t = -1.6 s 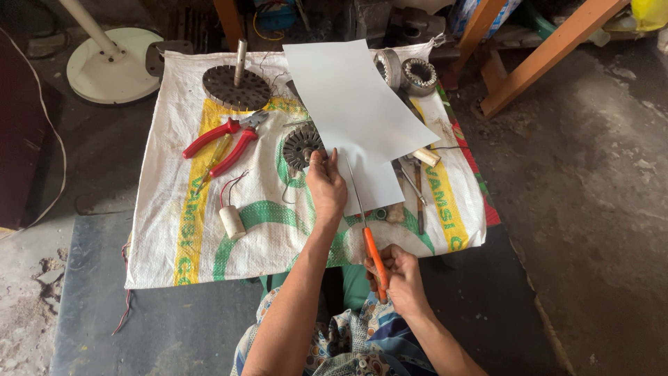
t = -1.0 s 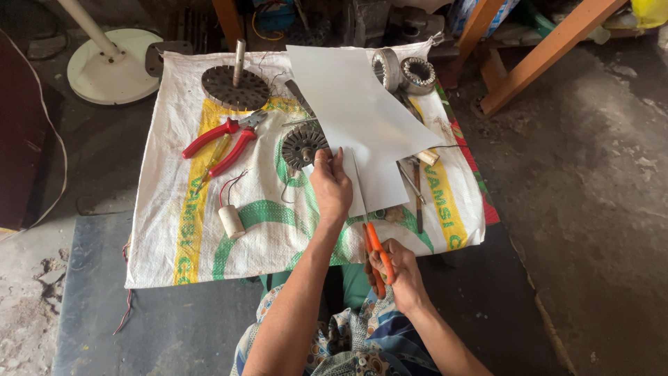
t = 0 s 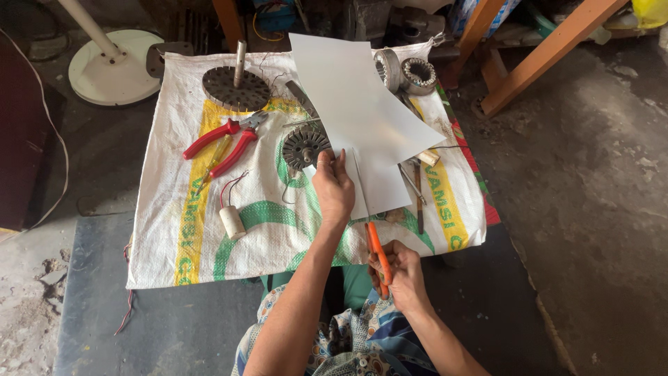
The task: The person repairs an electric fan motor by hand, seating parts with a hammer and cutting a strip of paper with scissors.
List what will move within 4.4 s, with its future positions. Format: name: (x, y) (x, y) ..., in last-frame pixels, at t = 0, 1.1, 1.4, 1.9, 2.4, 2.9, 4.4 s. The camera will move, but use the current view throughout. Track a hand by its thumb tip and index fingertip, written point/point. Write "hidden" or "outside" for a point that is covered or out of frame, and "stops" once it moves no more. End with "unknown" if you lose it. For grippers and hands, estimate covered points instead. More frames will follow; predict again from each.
white paper sheet: (360, 115) (355, 116) (357, 92) (356, 66) (366, 64) (364, 73) (381, 95)
orange-handled scissors: (371, 226) (365, 217) (364, 203) (356, 172) (356, 168) (356, 162) (355, 169)
left hand: (339, 157)/(340, 157) (329, 139)/(331, 133) (326, 125)/(329, 123) (322, 96)/(322, 96) (322, 88)/(323, 88) (326, 102)/(321, 92) (320, 89)/(313, 78)
right hand: (372, 255)/(375, 259) (364, 246)/(368, 248) (365, 229)/(368, 232) (357, 200)/(359, 206) (358, 193)/(359, 198) (358, 190)/(358, 194) (355, 200)/(357, 203)

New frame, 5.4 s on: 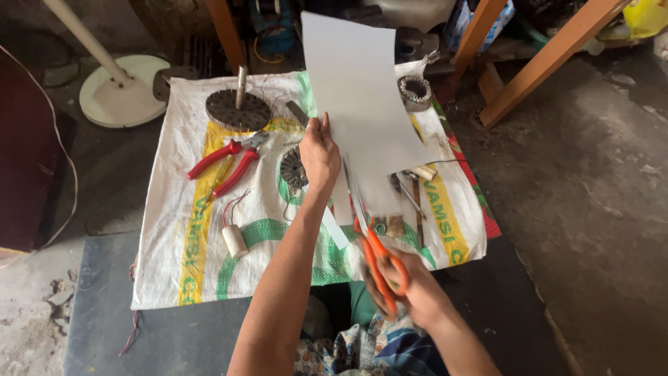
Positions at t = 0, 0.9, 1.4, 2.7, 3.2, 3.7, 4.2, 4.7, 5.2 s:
white paper sheet: (363, 110) (384, 118) (392, 119) (367, 111) (381, 112) (377, 113) (389, 116) stops
orange-handled scissors: (366, 232) (381, 216) (375, 204) (355, 202) (351, 193) (350, 192) (353, 191) (355, 184) (355, 184)
left hand: (321, 122)/(323, 135) (345, 131)/(352, 136) (349, 137)/(352, 132) (319, 93)/(313, 86) (318, 103)/(324, 102) (314, 102)/(320, 114) (325, 108)/(332, 106) (327, 107)/(329, 124) (327, 108)/(332, 121)
right hand: (383, 259)/(369, 271) (396, 239)/(380, 244) (383, 234)/(380, 243) (361, 238)/(362, 232) (352, 225)/(357, 222) (348, 224)/(354, 223) (348, 219)/(355, 218) (351, 214)/(356, 212) (350, 214)/(357, 212)

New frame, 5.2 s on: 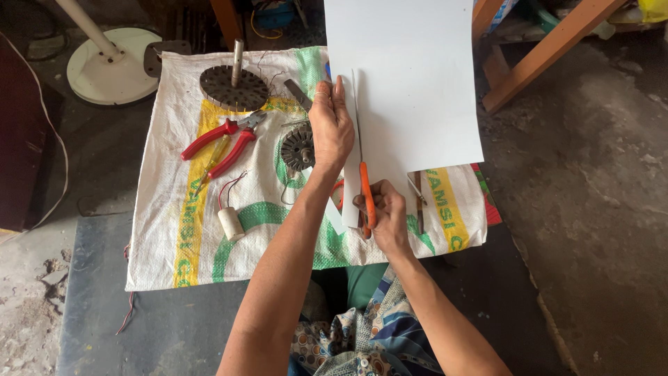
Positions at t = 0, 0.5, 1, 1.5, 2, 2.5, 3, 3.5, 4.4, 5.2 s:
white paper sheet: (404, 96) (404, 99) (403, 103) (402, 103) (397, 106) (403, 108) (402, 107) (399, 112) (402, 118) (399, 127)
left hand: (336, 84)/(341, 98) (329, 69)/(332, 82) (334, 84)/(339, 88) (333, 83)/(337, 96) (327, 74)/(325, 75) (336, 84)/(336, 94) (334, 82)/(336, 100) (326, 74)/(328, 86) (334, 85)/(337, 98) (331, 79)/(333, 87)

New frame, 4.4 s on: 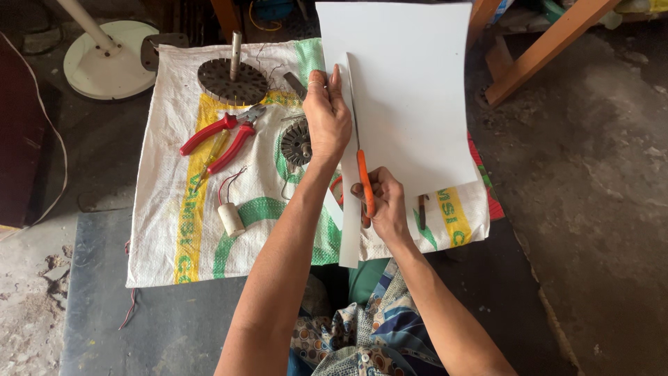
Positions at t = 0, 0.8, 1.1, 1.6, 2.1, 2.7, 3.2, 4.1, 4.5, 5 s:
white paper sheet: (402, 110) (399, 119) (397, 117) (394, 119) (394, 127) (393, 127) (400, 134) (398, 142) (391, 131) (396, 133)
orange-handled scissors: (360, 154) (357, 150) (357, 149) (355, 149) (356, 145) (355, 144) (359, 136) (353, 126) (347, 118) (346, 121)
left hand: (332, 77)/(335, 90) (329, 71)/(331, 79) (328, 68)/(331, 80) (325, 65)/(328, 78) (327, 65)/(330, 66) (329, 66)/(329, 61) (334, 70)/(334, 65) (329, 75)/(334, 82) (322, 70)/(326, 77) (321, 72)/(323, 74)
right hand: (357, 187)/(364, 186) (366, 193)/(362, 182) (371, 202)/(360, 179) (348, 182)/(358, 182) (356, 181)/(362, 179) (349, 180)/(360, 179) (352, 168)/(360, 170) (347, 158)/(356, 162) (347, 153)/(353, 154) (347, 154)/(353, 152)

